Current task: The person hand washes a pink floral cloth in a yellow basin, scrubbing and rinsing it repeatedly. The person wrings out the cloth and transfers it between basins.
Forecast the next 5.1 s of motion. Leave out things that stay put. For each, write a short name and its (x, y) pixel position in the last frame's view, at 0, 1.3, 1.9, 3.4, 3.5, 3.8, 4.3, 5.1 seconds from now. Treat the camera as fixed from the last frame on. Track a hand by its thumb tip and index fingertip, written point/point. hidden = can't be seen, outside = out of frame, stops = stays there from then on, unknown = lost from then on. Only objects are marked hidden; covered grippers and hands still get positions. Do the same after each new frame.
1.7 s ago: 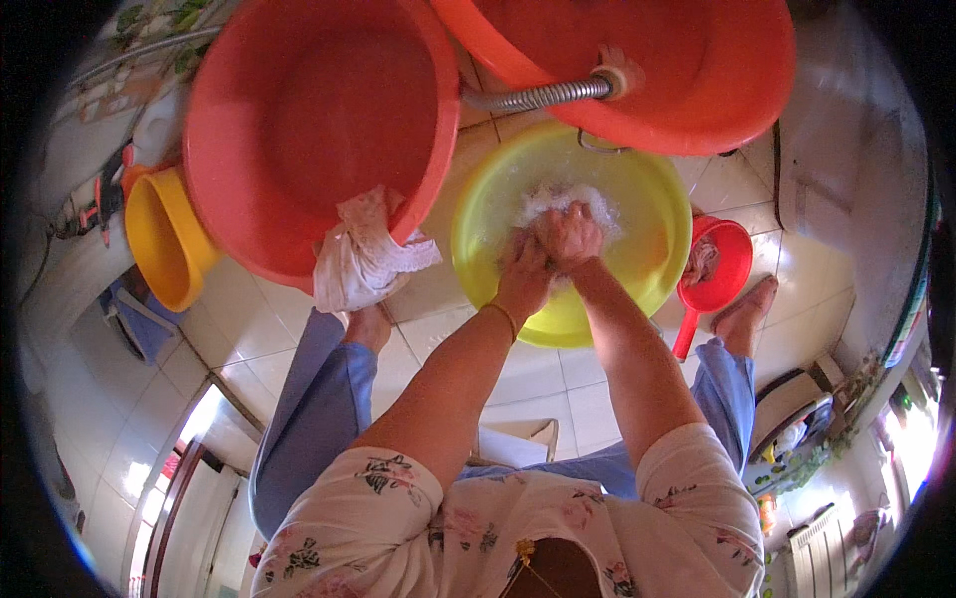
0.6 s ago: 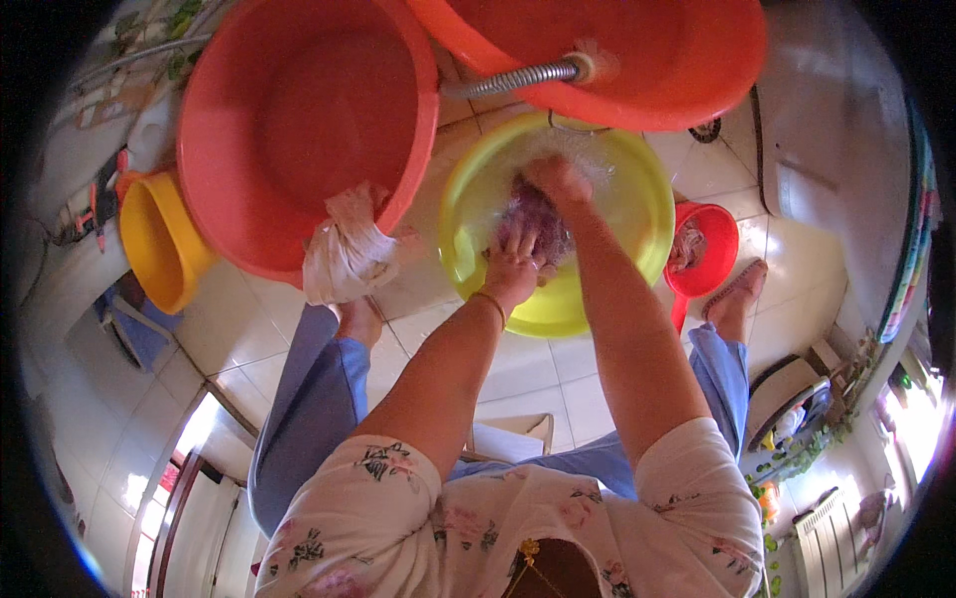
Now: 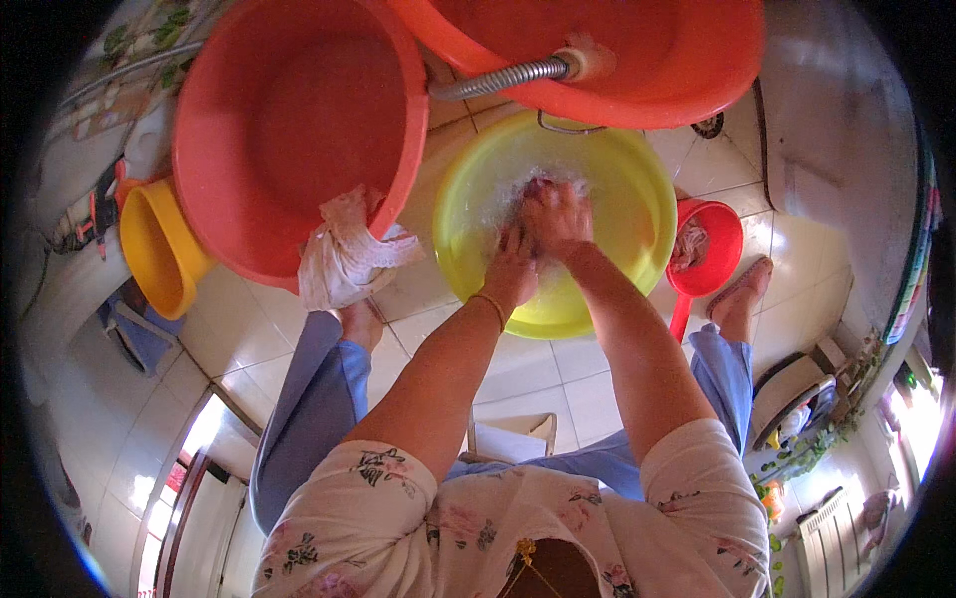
pink and cream floral cloth: (538, 202) (548, 285) (579, 269) (543, 198) (542, 197) (552, 268) (564, 279) (594, 286)
left hand: (542, 266)/(544, 232) (522, 244)/(566, 216) (588, 262)/(598, 243) (520, 218)/(485, 196) (515, 219)/(477, 199) (486, 205)/(518, 180) (508, 234)/(577, 208) (589, 263)/(608, 239)
right hand: (530, 225)/(530, 205) (574, 323)/(588, 280) (598, 272)/(599, 260) (605, 224)/(598, 195) (599, 224)/(596, 194) (587, 370)/(592, 304) (605, 325)/(596, 302) (601, 274)/(609, 254)

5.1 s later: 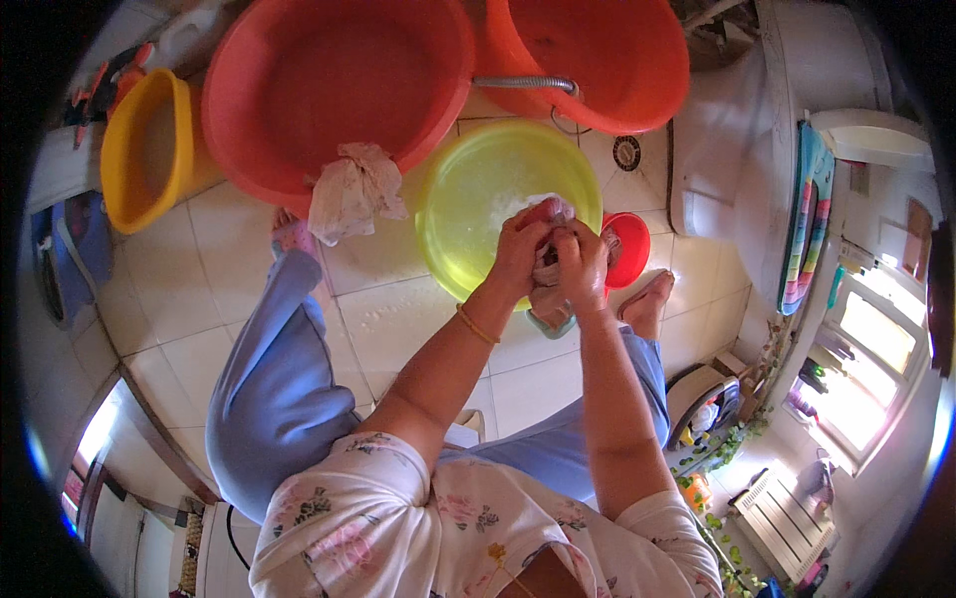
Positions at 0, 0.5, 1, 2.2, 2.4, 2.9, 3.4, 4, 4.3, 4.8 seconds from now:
pink and cream floral cloth: (548, 247) (565, 263) (599, 315) (562, 305) (576, 317) (589, 314) (608, 302) (566, 294) (601, 305) (590, 307)
left hand: (547, 226)/(562, 210) (482, 213)/(482, 215) (585, 287)/(577, 252) (542, 249)/(521, 243) (563, 271)/(561, 279) (547, 308)/(538, 288) (582, 271)/(596, 248) (495, 128)/(525, 142) (552, 190)/(552, 191) (563, 182)/(583, 170)
right hand: (556, 236)/(558, 227) (634, 275)/(641, 243) (680, 324)/(671, 279) (629, 299)/(603, 273) (640, 306)/(617, 281) (662, 313)/(650, 285) (657, 291)/(640, 265) (658, 313)/(652, 305) (677, 320)/(669, 312) (676, 309)/(666, 301)

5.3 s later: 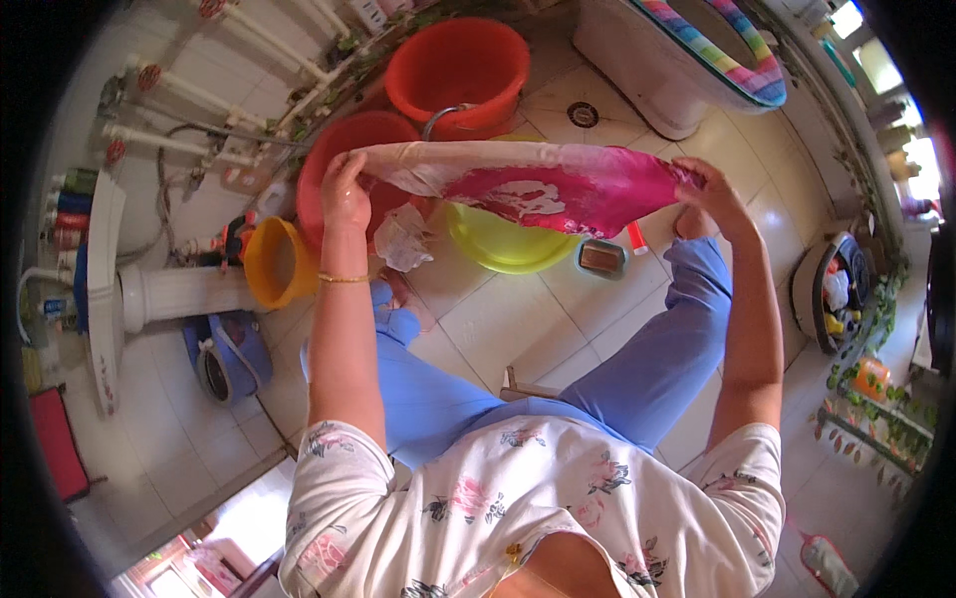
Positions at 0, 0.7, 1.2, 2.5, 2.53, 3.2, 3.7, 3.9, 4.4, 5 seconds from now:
pink and cream floral cloth: (520, 185) (496, 229) (452, 207) (469, 208) (462, 208) (441, 250) (437, 200) (426, 211) (453, 224) (441, 211)
brown bar of soap: (600, 259) (592, 262) (588, 264) (445, 246) (438, 244) (421, 248) (408, 251) (461, 187) (482, 139) (529, 218)
left hand: (357, 154)/(357, 150) (442, 182)/(460, 169) (422, 188)/(439, 178) (462, 177)/(486, 172) (461, 177)/(485, 173) (477, 157)/(496, 155) (450, 170)/(474, 167) (456, 164)/(479, 163) (470, 152)/(494, 146) (487, 171)/(490, 176)
right hand: (674, 184)/(669, 166) (656, 238)/(645, 230) (591, 269)/(593, 254) (433, 280)/(416, 247) (429, 267)/(412, 234) (434, 195)/(417, 164) (404, 283)/(382, 251) (450, 206)/(458, 166) (466, 162)/(469, 128) (556, 199)/(534, 179)

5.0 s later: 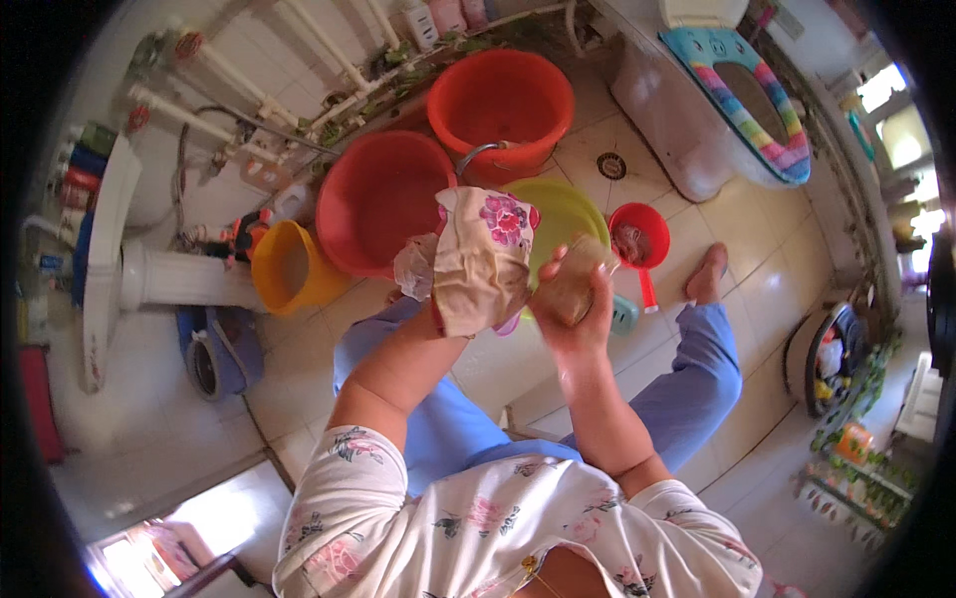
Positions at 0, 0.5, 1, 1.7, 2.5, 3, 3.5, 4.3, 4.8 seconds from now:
pink and cream floral cloth: (484, 257) (484, 253) (483, 203) (521, 272) (495, 242) (475, 245) (527, 249) (510, 285) (538, 270)
brown bar of soap: (572, 281) (581, 312) (467, 264) (522, 255) (566, 249) (613, 248) hidden hidden hidden
left hand: (538, 227)/(537, 230) (455, 178)/(484, 172) (452, 167)/(486, 153) (483, 191)/(520, 170) (441, 178)/(487, 164) (460, 191)/(494, 187) (501, 233)/(528, 231) (533, 221)/(556, 217) (543, 238)/(565, 234)
right hand: (599, 265)/(577, 239) (583, 329)/(567, 280) (445, 296)/(440, 245) (449, 206)/(453, 165) (584, 208)/(565, 201) (641, 213)/(612, 200) (468, 245)/(476, 204) (516, 211)/(529, 181) (538, 223)/(552, 195)

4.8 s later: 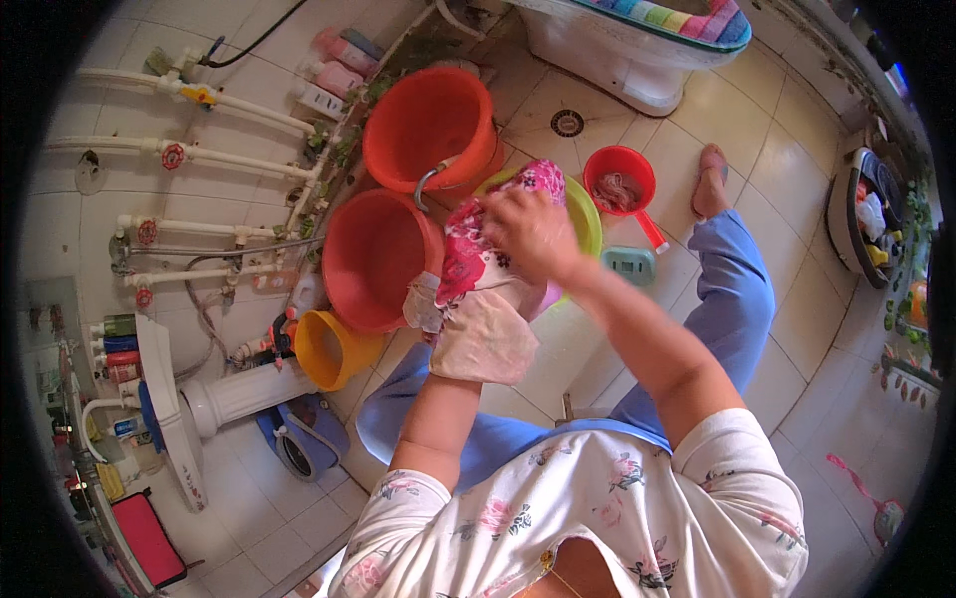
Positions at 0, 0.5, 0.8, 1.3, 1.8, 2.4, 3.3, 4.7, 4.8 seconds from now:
pink and cream floral cloth: (490, 281) (498, 262) (503, 259) (512, 270) (519, 249) (529, 235) (555, 214) (498, 265) (489, 264)
brown bar of soap: hidden hidden (487, 269) (493, 276) (500, 283) hidden hidden hidden hidden
left hand: (481, 250)/(502, 235) (494, 241)/(514, 226) (516, 232)/(526, 214) (529, 223)/(545, 208) (564, 236)/(577, 229) (489, 275)/(510, 268) (491, 210)/(525, 173) (445, 285)/(454, 245) (433, 283)/(448, 245)
right hand: (483, 232)/(486, 199) (590, 202)/(582, 184) (479, 290)/(475, 259) (535, 225)/(533, 197) (490, 312)/(482, 274) (607, 185)/(578, 169) (645, 219)/(597, 198) (534, 219)/(516, 212) (536, 216)/(519, 206)

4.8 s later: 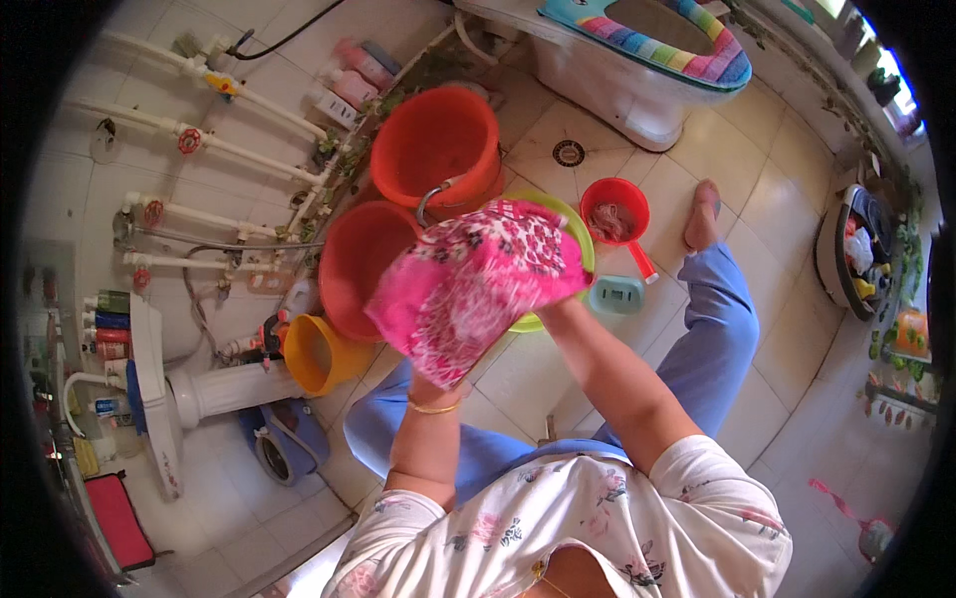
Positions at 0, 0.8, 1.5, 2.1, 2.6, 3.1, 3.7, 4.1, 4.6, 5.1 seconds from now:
pink and cream floral cloth: (481, 284) (486, 305) (483, 316) (486, 301) (499, 303) (544, 298) (483, 307) (491, 313) (495, 316) (491, 328)
brown bar of soap: hidden (493, 262) (482, 246) (561, 256) hidden hidden (474, 309) (502, 231) (529, 240) (467, 338)
left hand: (426, 298)/(442, 263) (475, 277)/(489, 249) (480, 279)/(491, 249) (521, 309)/(516, 273) (525, 313)/(515, 277) (499, 342)/(499, 335) (471, 254)/(497, 228) (485, 247)/(522, 230) (474, 279)/(504, 251) (466, 295)/(495, 265)
right hand: (528, 241)/(512, 230) (483, 278)/(485, 239) (471, 271)/(459, 238) (545, 262)/(555, 228) (540, 278)/(522, 287) (590, 219)/(561, 212) (460, 315)/(452, 270) (488, 247)/(492, 214) (508, 252)/(508, 212) (467, 374)/(441, 333)

